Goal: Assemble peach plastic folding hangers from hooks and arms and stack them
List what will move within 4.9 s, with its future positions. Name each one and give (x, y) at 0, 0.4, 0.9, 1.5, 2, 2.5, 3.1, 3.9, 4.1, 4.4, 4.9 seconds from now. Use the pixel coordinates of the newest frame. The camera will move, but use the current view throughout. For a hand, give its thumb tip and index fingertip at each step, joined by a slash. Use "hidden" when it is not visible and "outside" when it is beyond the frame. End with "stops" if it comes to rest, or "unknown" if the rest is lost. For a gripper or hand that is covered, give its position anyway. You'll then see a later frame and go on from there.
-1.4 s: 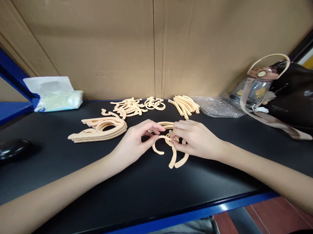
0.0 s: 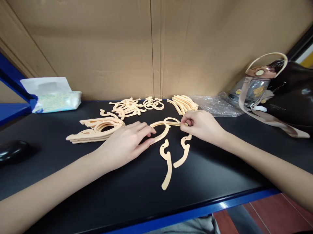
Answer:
peach plastic hanger hook: (170, 119) (167, 121) (164, 126) (162, 122) (161, 123) (163, 123) (163, 126) (168, 123) (167, 118) (166, 116) (164, 114)
peach curved hanger arm: (157, 138) (148, 152) (148, 146) (148, 145) (148, 145) (148, 145) (150, 143) (129, 137) (128, 135) (151, 140) (154, 138)
left hand: (153, 139)/(154, 137) (146, 140)/(145, 142) (157, 145)/(153, 146) (157, 145)/(155, 144) (162, 145)/(159, 144) (164, 145)/(160, 146) (162, 145)/(160, 147) (162, 144)/(161, 147) (161, 141)/(159, 145) (161, 140)/(163, 139) (163, 140)/(160, 136)
right hand: (184, 125)/(184, 128) (181, 127)/(182, 130) (177, 137)/(172, 134) (173, 138)/(169, 139) (168, 139)/(166, 140) (169, 140)/(166, 140) (168, 143)/(166, 142) (167, 141)/(165, 143) (166, 139)/(165, 142) (167, 137)/(162, 134) (167, 138)/(162, 137)

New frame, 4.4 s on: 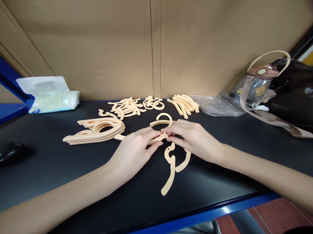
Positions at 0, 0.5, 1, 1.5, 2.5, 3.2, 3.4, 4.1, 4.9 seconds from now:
peach plastic hanger hook: (167, 116) (164, 114) (150, 112) (148, 113) (149, 114) (152, 115) (153, 114) (154, 119) (159, 118)
peach curved hanger arm: (152, 141) (155, 139) (135, 143) (134, 146) (135, 147) (137, 147) (139, 149) (137, 154) (138, 156)
peach curved hanger arm: (167, 122) (167, 122) (167, 122) (171, 126) (183, 134) (179, 136) (177, 138) stops
left hand: (161, 141)/(163, 139) (164, 141)/(161, 137) (153, 125)/(151, 130) (151, 128)/(150, 134) (152, 131)/(153, 134) (154, 129)/(154, 133) (157, 131)/(157, 135) (160, 134)/(157, 142) (160, 138)/(163, 142)
right hand: (168, 138)/(162, 135) (168, 139)/(163, 137) (176, 125)/(174, 124) (181, 123)/(176, 127) (187, 127)/(185, 130) (171, 138)/(174, 140) (170, 141)/(171, 142) (168, 147)/(170, 146) (169, 147)/(171, 145)

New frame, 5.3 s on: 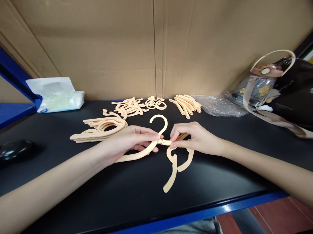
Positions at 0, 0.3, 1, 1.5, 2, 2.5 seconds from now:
peach plastic hanger hook: (162, 117) (163, 119) (164, 119) (162, 117) (160, 112) (173, 108)
peach curved hanger arm: (141, 154) (142, 154) (144, 153) (146, 152) (146, 149) (162, 137)
peach curved hanger arm: (179, 138) (180, 138) (181, 137) (181, 137) (171, 131) (181, 125)
left hand: (163, 138)/(166, 140) (163, 137)/(166, 141) (165, 137)/(165, 142) (167, 138)/(162, 142) (165, 134)/(164, 132) (159, 141)/(164, 136)
right hand: (171, 147)/(175, 145) (171, 147)/(174, 146) (170, 148)/(174, 145) (169, 147)/(172, 145) (170, 133)/(173, 132) (179, 126)/(185, 128)

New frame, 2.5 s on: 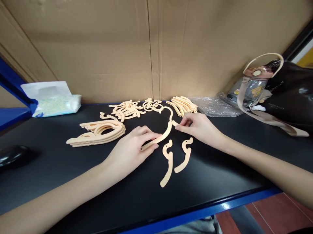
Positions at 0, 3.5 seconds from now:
peach curved hanger arm: (159, 139) (169, 132)
peach curved hanger arm: (178, 126) (185, 127)
left hand: (156, 143)/(161, 138) (165, 141)/(168, 140)
right hand: (176, 127)/(182, 129) (174, 133)/(171, 131)

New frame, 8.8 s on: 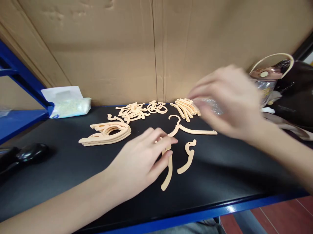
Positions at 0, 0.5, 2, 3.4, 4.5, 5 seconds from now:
peach curved hanger arm: (170, 135) (165, 138) (165, 138) (166, 139) (167, 141) (170, 141)
peach curved hanger arm: (197, 132) (208, 132) (208, 132) (207, 130) (208, 129) (219, 128)
peach notched hanger end piece: (170, 166) (149, 175) (146, 138) (148, 141) hidden (151, 144)
left hand: (169, 150)/(176, 144) (161, 155)/(159, 156) (159, 142)/(147, 143) (160, 143)/(146, 149) (159, 146)/(158, 135) (158, 147)/(164, 135)
right hand: (189, 110)/(183, 105) (170, 139)/(166, 137) (172, 138)/(171, 139) (171, 140)/(170, 140) (172, 140)/(169, 141) (178, 143)/(175, 142)

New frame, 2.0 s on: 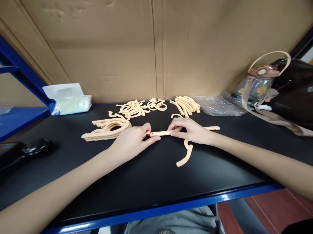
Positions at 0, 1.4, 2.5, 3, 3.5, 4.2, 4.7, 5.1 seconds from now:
peach plastic hanger hook: (177, 115) (176, 113) (175, 115) (179, 117) (178, 119) (169, 121) (160, 125) (162, 125)
peach curved hanger arm: (164, 133) (165, 134) (166, 136) (169, 136) (172, 141) (163, 136) (151, 132) (151, 124)
peach curved hanger arm: (206, 129) (205, 127) (206, 126) (217, 125) (215, 123) (184, 131) (169, 139) (178, 136)
peach notched hanger end piece: (146, 135) (148, 137) hidden (151, 140) (165, 131) (157, 124) (151, 120) (154, 121)
left hand: (159, 137)/(147, 138) (160, 138)/(147, 144) (159, 141)/(158, 131) (158, 142)/(164, 131) (156, 135)/(163, 131) (150, 137)/(159, 137) (153, 130)/(155, 125) (163, 141)/(165, 138)
right hand: (171, 133)/(170, 134) (171, 135)/(170, 135) (171, 135)/(169, 136) (177, 138)/(174, 137) (179, 144)/(174, 142) (174, 136)/(178, 129) (173, 145)/(160, 140) (186, 137)/(210, 139)

